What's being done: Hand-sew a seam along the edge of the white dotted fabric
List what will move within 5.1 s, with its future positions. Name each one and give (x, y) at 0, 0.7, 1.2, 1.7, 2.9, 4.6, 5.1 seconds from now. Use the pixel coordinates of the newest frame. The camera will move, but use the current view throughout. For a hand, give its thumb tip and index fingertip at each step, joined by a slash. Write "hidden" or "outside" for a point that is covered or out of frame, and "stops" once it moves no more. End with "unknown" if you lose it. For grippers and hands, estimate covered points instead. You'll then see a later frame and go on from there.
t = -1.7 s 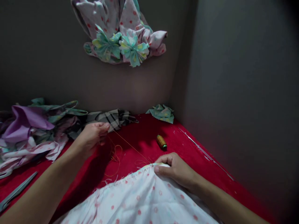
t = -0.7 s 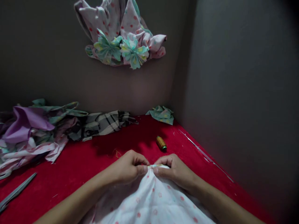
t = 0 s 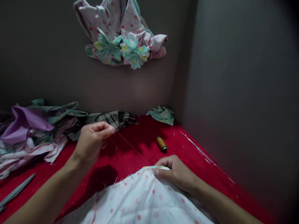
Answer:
white fabric with pink dots: (143, 202) (161, 201) (163, 201) (166, 203) (166, 203) (160, 205) (143, 208)
sewing needle with orange thread: (122, 138) (148, 168) (145, 166) (156, 179) (154, 175) (145, 160) (139, 161)
left hand: (117, 129)/(111, 133) (145, 161)/(146, 161) (145, 162)/(146, 168) (151, 179)/(158, 182) (151, 179)/(157, 190) (143, 148)/(142, 155) unknown
right hand: (154, 173)/(155, 176) (160, 174)/(162, 177) (166, 171)/(168, 172) (162, 170)/(165, 173) (162, 172)/(161, 173) (155, 168)/(153, 169) (155, 167)/(156, 169)

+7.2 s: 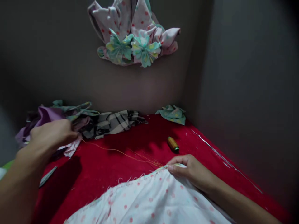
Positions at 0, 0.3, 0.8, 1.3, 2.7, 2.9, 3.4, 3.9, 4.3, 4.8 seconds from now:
white fabric with pink dots: (152, 200) (159, 200) (159, 201) (156, 202) (157, 202) (157, 202) (169, 203) (164, 209) (159, 212) (180, 205)
sewing needle with orange thread: (105, 149) (140, 158) (151, 161) (102, 129) (109, 139) (135, 152) (163, 163) (138, 145) (134, 142) (168, 178)
left hand: (75, 132)/(72, 136) (130, 156)/(131, 160) (149, 158)/(143, 165) (82, 114)/(81, 129) (93, 125)/(91, 128) (124, 137)/(125, 133) (160, 166)/(160, 171) (132, 137)/(128, 142) (126, 134)/(123, 135) (169, 177)/(170, 181)
right hand: (167, 168)/(167, 170) (167, 168)/(167, 170) (166, 168)/(166, 169) (167, 168)/(167, 170) (167, 167)/(167, 169) (167, 167)/(167, 169) (169, 168)/(166, 168) (171, 171)/(168, 171) (171, 172)/(171, 172) (177, 179)/(174, 179)

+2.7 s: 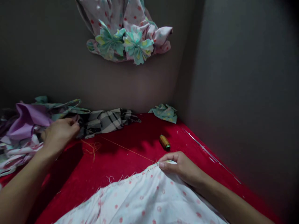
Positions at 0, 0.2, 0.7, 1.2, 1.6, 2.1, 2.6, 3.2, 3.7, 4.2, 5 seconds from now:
white fabric with pink dots: (147, 199) (148, 199) (159, 199) (154, 206) (150, 209) (169, 201) (170, 199) (171, 198) (170, 197) stops
sewing needle with orange thread: (100, 138) (127, 151) (155, 161) (130, 144) (126, 140) (159, 176) (161, 174) (160, 174) (159, 173) (159, 172) (160, 171)
left hand: (82, 124)/(80, 127) (116, 136)/(118, 131) (152, 164)/(151, 168) (124, 136)/(120, 141) (117, 133)/(115, 134) (160, 174)/(161, 179) (158, 179)/(163, 189) (155, 179)/(160, 192) (155, 179)/(161, 190) (154, 177)/(160, 187) (156, 177)/(163, 181)
right hand: (158, 165)/(159, 167) (158, 165)/(158, 167) (160, 165)/(157, 166) (161, 169)/(159, 168) (162, 169)/(162, 170) (167, 176)/(165, 176) (169, 174)/(167, 174) (168, 172)/(167, 174) (168, 173)/(166, 175) (167, 170)/(166, 173) (166, 169)/(166, 172)

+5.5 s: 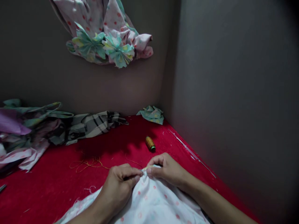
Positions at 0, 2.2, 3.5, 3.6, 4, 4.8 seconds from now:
white fabric with pink dots: (149, 201) (131, 201) (128, 206) (128, 206) (141, 202) (131, 201)
sewing needle with orange thread: (144, 172) hidden hidden hidden (133, 164) (133, 163)
right hand: (147, 172)/(147, 175) (144, 168)/(144, 171) stops

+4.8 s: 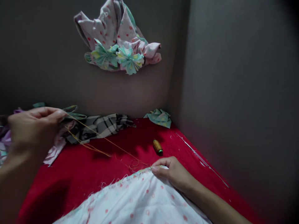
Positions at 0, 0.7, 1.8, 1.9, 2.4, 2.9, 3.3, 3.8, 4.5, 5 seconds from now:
white fabric with pink dots: (140, 201) (149, 198) (139, 203) (139, 199) (140, 198) (139, 201) (141, 202) (139, 203) (144, 199) (143, 196)
sewing needle with orange thread: (141, 164) (141, 163) (123, 155) (136, 162) (137, 162) (125, 156) (140, 163) (114, 146) (143, 164) (131, 153)

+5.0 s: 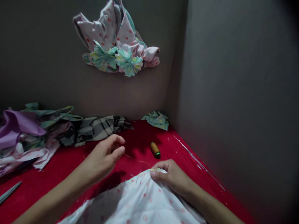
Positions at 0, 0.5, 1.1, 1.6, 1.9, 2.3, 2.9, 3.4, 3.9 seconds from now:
white fabric with pink dots: (140, 202) (158, 205) (157, 207) (155, 206) (154, 206) (154, 205) (154, 205) (152, 206) (151, 207)
sewing needle with orange thread: (128, 156) (147, 178) (146, 177) (147, 176) (147, 176) (148, 178) (148, 177) (148, 176) (150, 175)
left hand: (127, 150)/(126, 153) (146, 174)/(146, 179) (146, 177)/(146, 182) (143, 179)/(147, 182) (144, 179)/(149, 181) (144, 182)/(150, 186) (143, 182)/(150, 189) (145, 178)/(152, 183) (148, 178)/(152, 178)
right hand: (150, 173)/(151, 176) (164, 181)/(168, 178) (164, 169)/(161, 172) (157, 175)/(159, 177) (155, 173)/(155, 177) (154, 173)/(154, 176) (153, 173)/(155, 175) (153, 171)/(155, 175) (151, 174)/(153, 177)

